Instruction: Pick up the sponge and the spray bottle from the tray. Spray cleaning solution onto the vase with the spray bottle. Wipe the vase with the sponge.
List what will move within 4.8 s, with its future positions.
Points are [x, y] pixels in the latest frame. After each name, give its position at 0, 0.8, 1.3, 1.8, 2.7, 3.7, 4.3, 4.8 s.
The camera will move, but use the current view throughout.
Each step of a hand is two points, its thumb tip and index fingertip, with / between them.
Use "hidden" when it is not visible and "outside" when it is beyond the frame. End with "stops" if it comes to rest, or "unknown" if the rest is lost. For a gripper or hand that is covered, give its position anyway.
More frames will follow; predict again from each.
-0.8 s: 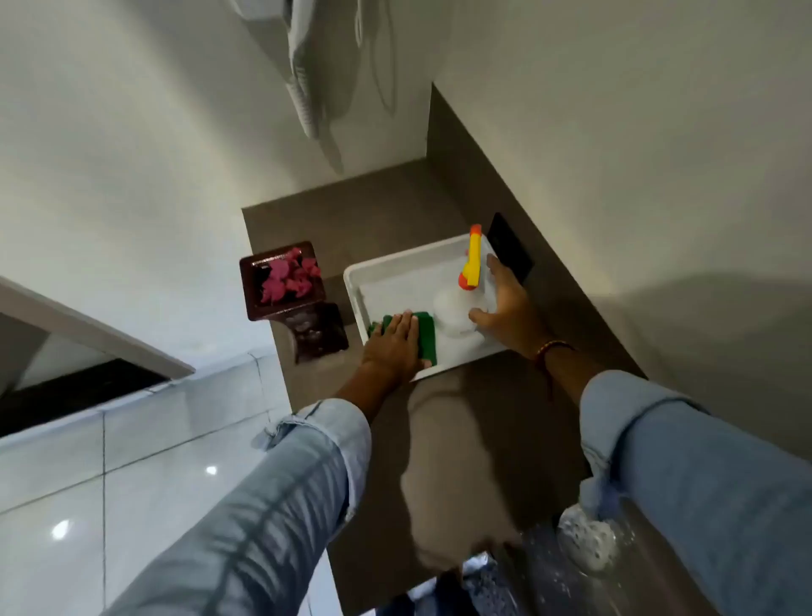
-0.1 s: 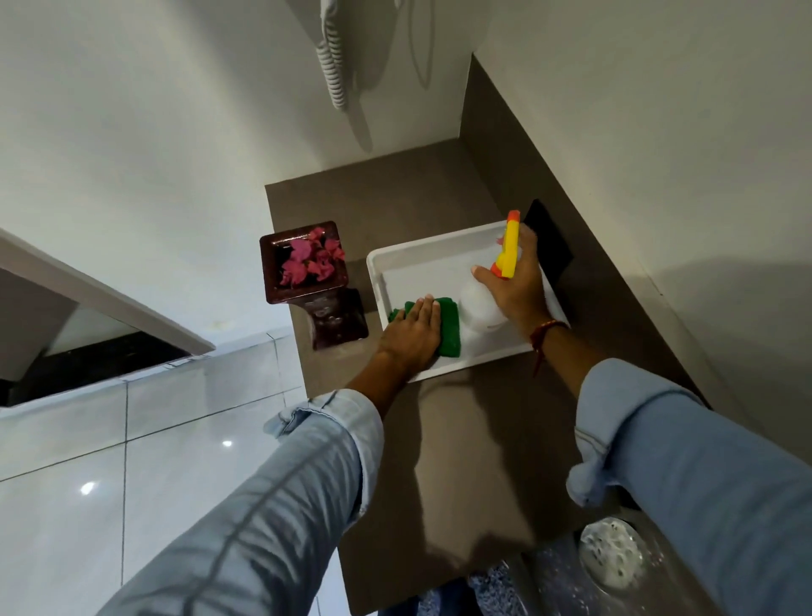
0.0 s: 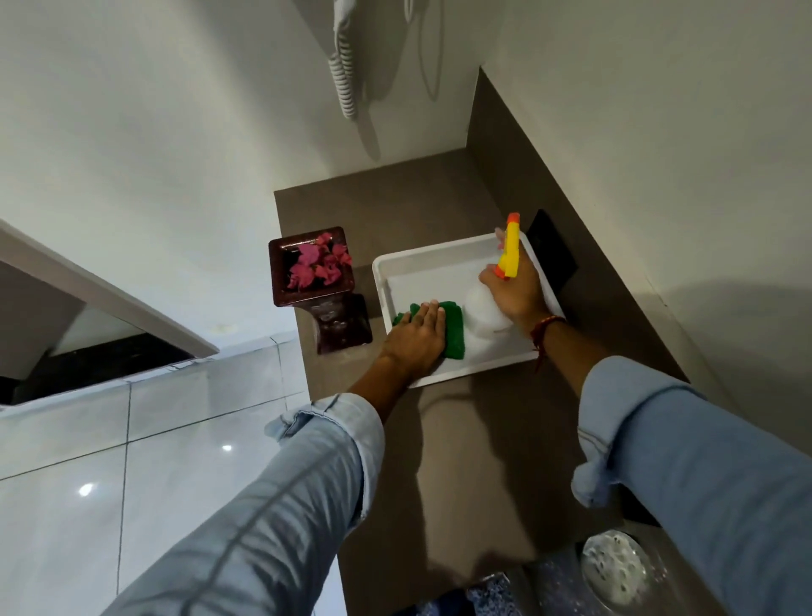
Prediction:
green sponge: [444, 329] [268, 392] [265, 397] [266, 357] [314, 362] [346, 321] [302, 353] [302, 332]
white spray bottle with yellow trigger: [495, 290] [362, 445] [374, 483] [439, 345] [481, 291] stops
left hand: [442, 338]/[437, 303] [262, 457]/[247, 393] [255, 471]/[242, 408] [261, 416]/[239, 355] [309, 411]/[291, 356] [287, 286]/[286, 238] stops
right hand: [484, 273]/[509, 224] [327, 391]/[333, 395] [328, 420]/[340, 438] [432, 292]/[431, 287] [347, 352]/[329, 372] [337, 325]/[369, 305] [294, 363]/[332, 344] [273, 357]/[305, 327]

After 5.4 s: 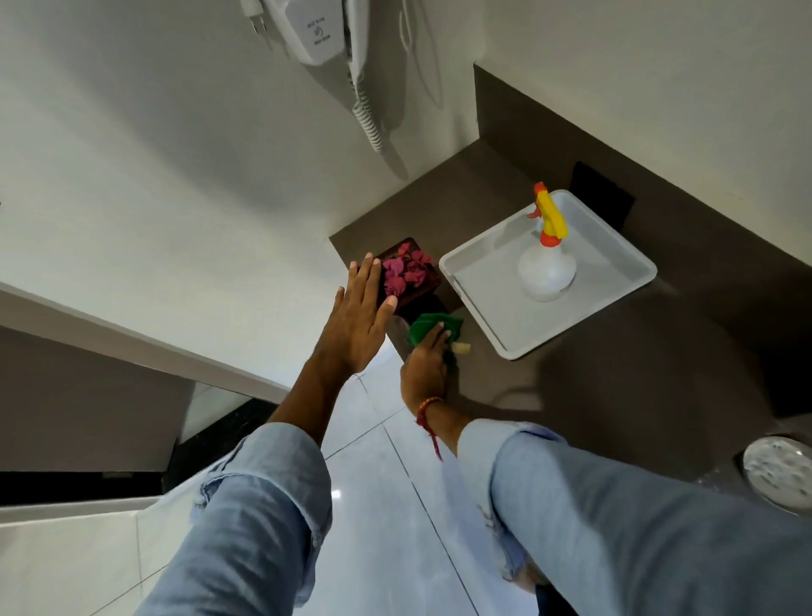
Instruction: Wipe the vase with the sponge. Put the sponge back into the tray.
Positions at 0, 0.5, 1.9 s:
green sponge: [433, 330] [443, 352] [520, 307]
left hand: [392, 294]/[374, 261] [387, 289]/[370, 253] [509, 320]/[478, 303]
right hand: [415, 354]/[442, 325] [455, 344]/[456, 345] [539, 323]/[528, 281]

